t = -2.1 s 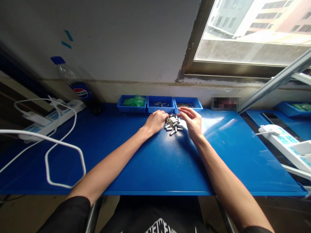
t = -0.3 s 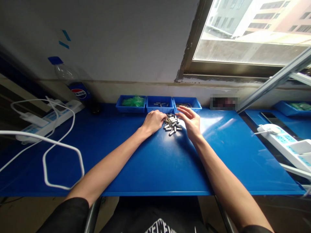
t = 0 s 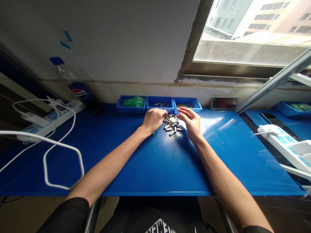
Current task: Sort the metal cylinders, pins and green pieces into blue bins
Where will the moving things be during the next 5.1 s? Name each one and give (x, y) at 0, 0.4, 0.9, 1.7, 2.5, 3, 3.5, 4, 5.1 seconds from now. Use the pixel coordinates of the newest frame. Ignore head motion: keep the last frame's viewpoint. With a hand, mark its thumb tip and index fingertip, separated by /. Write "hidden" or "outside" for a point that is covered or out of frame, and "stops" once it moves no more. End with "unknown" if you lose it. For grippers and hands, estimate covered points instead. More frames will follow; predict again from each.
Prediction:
small metal pin: (167, 114) (171, 113) (175, 116) hidden hidden hidden hidden hidden hidden
small metal pin: hidden hidden hidden hidden (172, 114) (181, 107) hidden hidden hidden
left hand: (164, 115)/(167, 116) (172, 114)/(170, 111) (169, 118)/(170, 115) (165, 120)/(167, 122) (172, 115)/(168, 113) (163, 121)/(167, 119) (165, 118)/(167, 119) (173, 118)/(169, 117) (168, 110)/(168, 110)
right hand: (179, 112)/(180, 109) (174, 115)/(173, 113) (175, 116)/(174, 115) (179, 112)/(180, 108) (173, 115)/(172, 113) (181, 111)/(183, 106) (181, 111)/(181, 108) (173, 116)/(172, 116) (176, 113)/(175, 111)

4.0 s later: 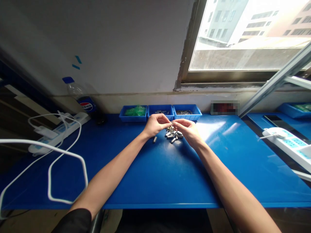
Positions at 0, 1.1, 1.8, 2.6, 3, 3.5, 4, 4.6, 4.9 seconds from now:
left hand: (174, 125)/(170, 124) (169, 117)/(168, 117) (165, 127)/(168, 126) (163, 126)/(168, 124) (163, 127)/(169, 124) (165, 122)/(170, 120) (168, 125)/(171, 119) (163, 126)/(168, 125) (166, 123)/(169, 123)
right hand: (174, 123)/(172, 123) (176, 120)/(176, 118) (179, 119)/(182, 112) (178, 119)/(180, 114) (178, 120)/(179, 115) (178, 119)/(179, 116) (173, 123)/(172, 123) (177, 120)/(178, 116) (177, 120)/(178, 116)

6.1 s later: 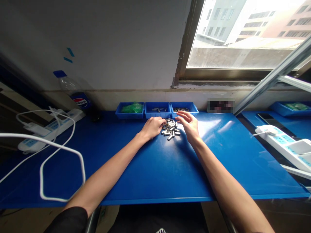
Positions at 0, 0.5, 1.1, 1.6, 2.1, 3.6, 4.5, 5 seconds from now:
small metal pin: hidden (164, 118) (170, 119) hidden hidden hidden hidden hidden
left hand: (162, 125)/(166, 125) (164, 119)/(165, 119) (172, 121)/(167, 120) (164, 127)/(166, 126) (163, 122)/(168, 121) (163, 128)/(167, 129) (165, 122)/(166, 121) (165, 130)/(169, 130)
right hand: (177, 116)/(178, 112) (176, 116)/(177, 113) (172, 120)/(171, 119) (177, 116)/(179, 110) (177, 116)/(178, 113) (177, 116)/(178, 114) (172, 120)/(171, 119) (177, 116)/(179, 110)

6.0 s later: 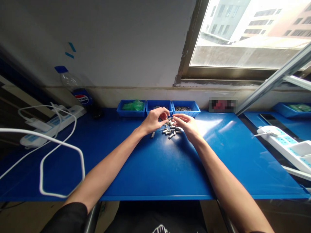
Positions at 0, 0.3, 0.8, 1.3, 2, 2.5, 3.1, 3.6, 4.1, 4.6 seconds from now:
small metal pin: hidden hidden hidden (166, 118) (175, 117) hidden hidden hidden hidden hidden
small metal pin: hidden hidden hidden hidden hidden hidden (169, 119) (175, 117) hidden hidden
left hand: (168, 121)/(169, 117) (169, 121)/(169, 119) (164, 128)/(166, 128) (163, 123)/(165, 124) (166, 123)/(165, 121) (163, 127)/(165, 129) (169, 121)/(168, 120) (168, 122)/(167, 119) (170, 129)/(173, 130) (170, 127)/(173, 128)
right hand: (174, 118)/(173, 116) (173, 120)/(172, 119) (182, 112)/(182, 109) (181, 112)/(180, 111) (175, 116)/(175, 116) (179, 114)/(180, 110) (175, 116)/(174, 115) (176, 117)/(175, 114) (178, 116)/(178, 113) (178, 116)/(178, 113)

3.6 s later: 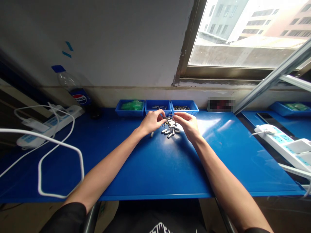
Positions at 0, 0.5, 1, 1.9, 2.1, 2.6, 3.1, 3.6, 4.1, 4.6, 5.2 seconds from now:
small metal pin: hidden hidden hidden hidden hidden hidden hidden hidden (163, 121) (171, 119) hidden
left hand: (167, 121)/(166, 119) (169, 129)/(172, 130) (169, 127)/(172, 128) (168, 120)/(169, 116) (167, 123)/(172, 119) (167, 125)/(172, 126) (168, 125)/(171, 125) (166, 125)/(170, 126) (167, 120)/(168, 120) (171, 121)/(168, 120) (163, 126)/(165, 124)
right hand: (175, 116)/(174, 114) (177, 115)/(177, 112) (177, 115)/(177, 113) (173, 117)/(172, 116) (176, 115)/(177, 111) (190, 114)/(188, 112) (184, 123)/(179, 119) (182, 109)/(180, 105) (180, 116)/(177, 114) (173, 119)/(173, 116) (177, 114)/(179, 108)

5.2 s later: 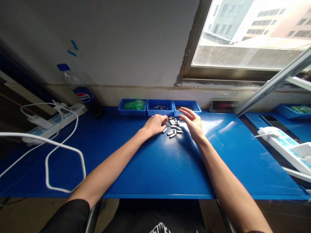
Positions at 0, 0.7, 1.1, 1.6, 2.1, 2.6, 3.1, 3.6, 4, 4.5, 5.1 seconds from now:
left hand: (165, 126)/(167, 124) (169, 118)/(168, 114) (171, 118)/(169, 113) (163, 123)/(167, 123) (169, 119)/(169, 113) (168, 122)/(168, 119) (166, 126)/(167, 127) (170, 119)/(168, 116) (172, 120)/(171, 117) (162, 125)/(166, 125) (162, 123)/(169, 123)
right hand: (180, 114)/(181, 108) (177, 117)/(176, 113) (174, 119)/(174, 117) (179, 115)/(182, 109) (176, 117)/(176, 113) (174, 119)/(174, 118) (182, 113)/(183, 108) (178, 115)/(177, 114) (173, 120)/(172, 119) (180, 115)/(180, 111) (179, 115)/(179, 113)

